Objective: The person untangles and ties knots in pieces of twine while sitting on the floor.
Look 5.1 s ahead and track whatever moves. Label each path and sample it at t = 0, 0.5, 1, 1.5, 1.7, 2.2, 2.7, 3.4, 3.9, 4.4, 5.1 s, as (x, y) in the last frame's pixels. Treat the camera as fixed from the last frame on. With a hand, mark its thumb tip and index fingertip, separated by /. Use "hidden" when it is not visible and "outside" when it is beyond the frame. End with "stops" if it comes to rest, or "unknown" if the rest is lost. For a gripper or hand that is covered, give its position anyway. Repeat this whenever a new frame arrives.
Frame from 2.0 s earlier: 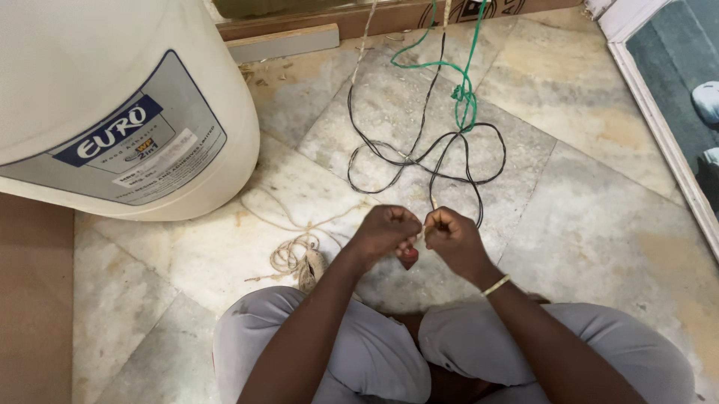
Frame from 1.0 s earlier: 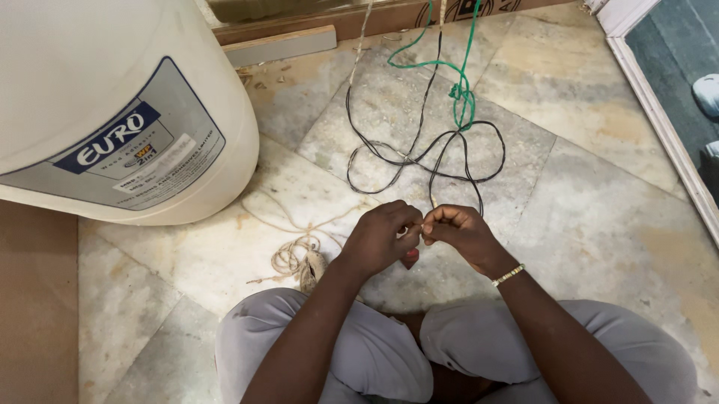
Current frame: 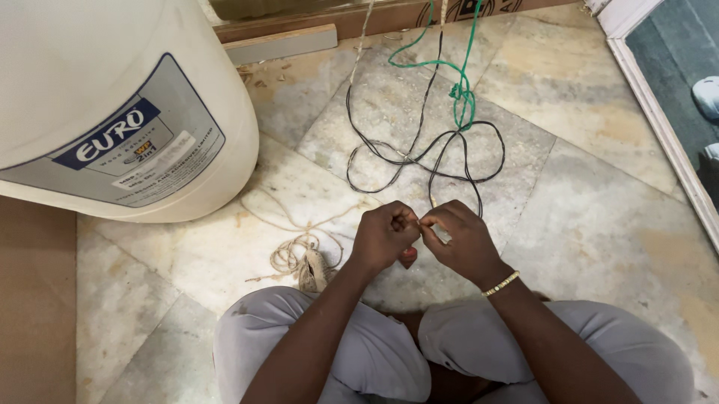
beige twine with red plumb bob: (419, 224) (418, 233) (417, 230) (420, 225) (420, 229) (419, 229) (420, 231) (425, 229) (428, 225) (426, 228) (433, 231)
left hand: (415, 228)/(413, 226) (412, 240)/(411, 238) (416, 226)/(412, 233) (417, 226)/(418, 227) (417, 231)/(411, 231) (413, 223)/(412, 231) (421, 234)/(414, 240) (418, 225)/(420, 223) (422, 230)/(424, 224) (419, 237)/(420, 229) (429, 241)/(428, 232)

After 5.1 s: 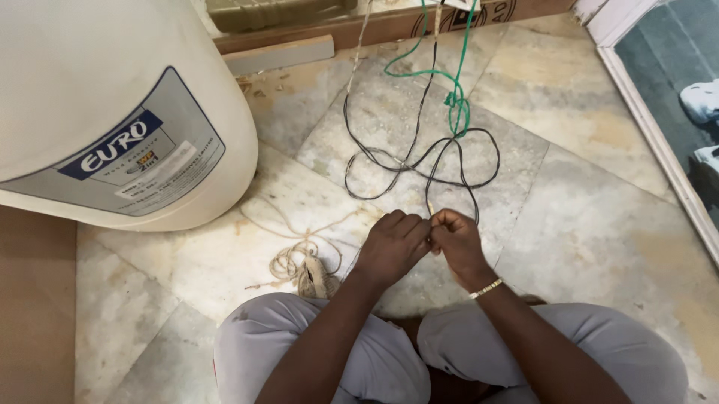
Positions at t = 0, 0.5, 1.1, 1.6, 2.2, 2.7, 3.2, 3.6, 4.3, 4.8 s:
beige twine with red plumb bob: (430, 232) (428, 231) (427, 234) (424, 235) (425, 232) (420, 231) (425, 225) (424, 230) (421, 227) (421, 220)
left hand: (427, 242)/(425, 234) (419, 238)/(425, 226) (428, 244)/(424, 233) (418, 237)/(419, 229) (419, 239)/(419, 234) (419, 235)/(417, 229) (416, 237)/(416, 233) (417, 240)/(415, 236) (414, 233)/(414, 222) (414, 229)/(412, 223)
right hand: (432, 229)/(433, 231) (432, 229)/(431, 231) (429, 231)/(429, 234) (428, 234)/(430, 230) (429, 237)/(431, 233) (429, 227)/(425, 227) (429, 231)/(432, 226) (430, 235)/(434, 229) (438, 214)/(430, 211) (433, 209)/(423, 212)

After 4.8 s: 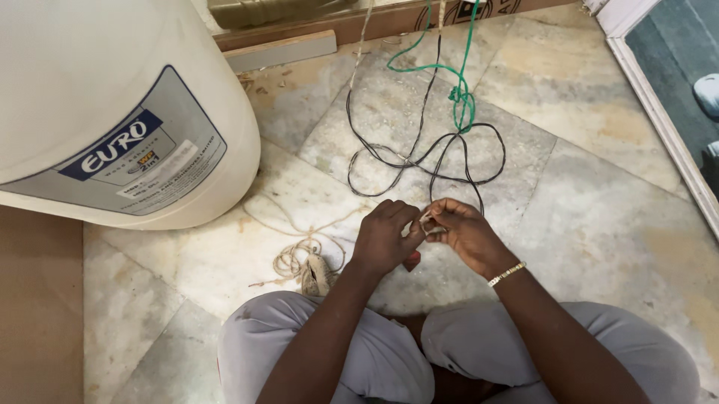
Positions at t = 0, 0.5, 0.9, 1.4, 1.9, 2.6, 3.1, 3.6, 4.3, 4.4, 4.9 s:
beige twine with red plumb bob: (424, 221) (424, 214) (420, 216) (412, 212) (413, 212) (415, 213) (414, 219) (418, 216) stops
left hand: (417, 230)/(415, 224) (412, 223)/(412, 217) (412, 216)/(411, 211) (409, 211)/(408, 206) (404, 205)/(405, 205) (413, 216)/(411, 211) (408, 211)/(411, 212) (413, 215)/(412, 209) (416, 217)/(415, 213) (413, 216)/(413, 217) (419, 222)/(416, 209)
right hand: (436, 209)/(427, 212) (437, 206)/(433, 202) (434, 207)/(428, 208) (433, 202)/(427, 208) (426, 211)/(424, 203) (425, 207)/(416, 214) (421, 216)/(419, 207) (426, 214)/(421, 211) (432, 205)/(426, 207) stops

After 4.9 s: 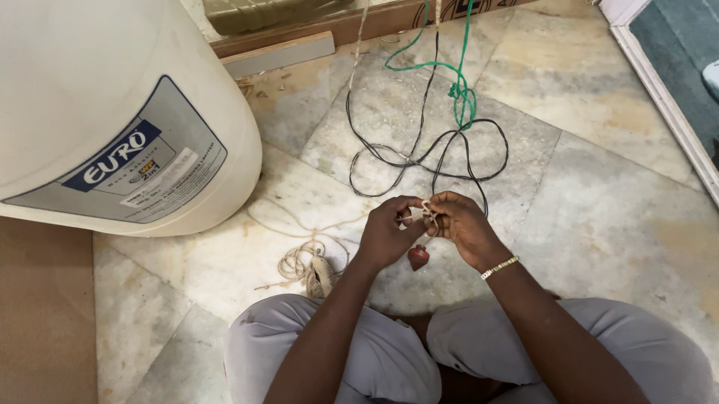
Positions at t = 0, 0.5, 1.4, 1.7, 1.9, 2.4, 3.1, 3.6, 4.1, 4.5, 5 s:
beige twine with red plumb bob: (426, 217) (424, 216) (421, 214) (420, 216) (420, 215) (428, 212) (424, 215) (421, 215) (416, 214) (411, 210) (411, 210)
left hand: (422, 221)/(419, 209) (412, 210)/(419, 216) (412, 206)/(413, 210) (411, 206)/(413, 206) (408, 215)/(412, 207) (422, 218)/(419, 213) (417, 214)/(411, 207) (419, 219)/(415, 214) (403, 211)/(403, 217) (397, 206)/(399, 217) (398, 206)/(398, 209)
right hand: (435, 204)/(430, 208) (431, 205)/(431, 204) (424, 215)/(430, 210) (426, 216)/(423, 214) (428, 216)/(428, 212) (426, 214)/(439, 217) (436, 212)/(431, 211) (424, 218)/(423, 212) (438, 215)/(440, 194) (468, 190)/(470, 185) (431, 206)/(430, 204)

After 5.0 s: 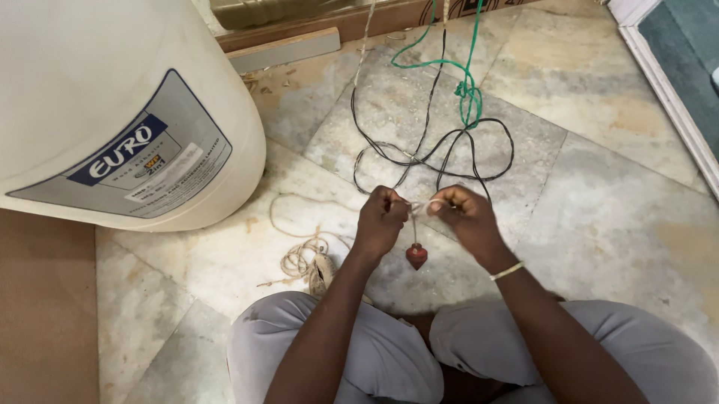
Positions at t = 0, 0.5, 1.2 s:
left hand: (402, 204)/(401, 208) (406, 206)/(403, 189) (399, 201)/(400, 186)
right hand: (434, 205)/(433, 203) (449, 196)/(444, 196) (485, 183)/(471, 184)

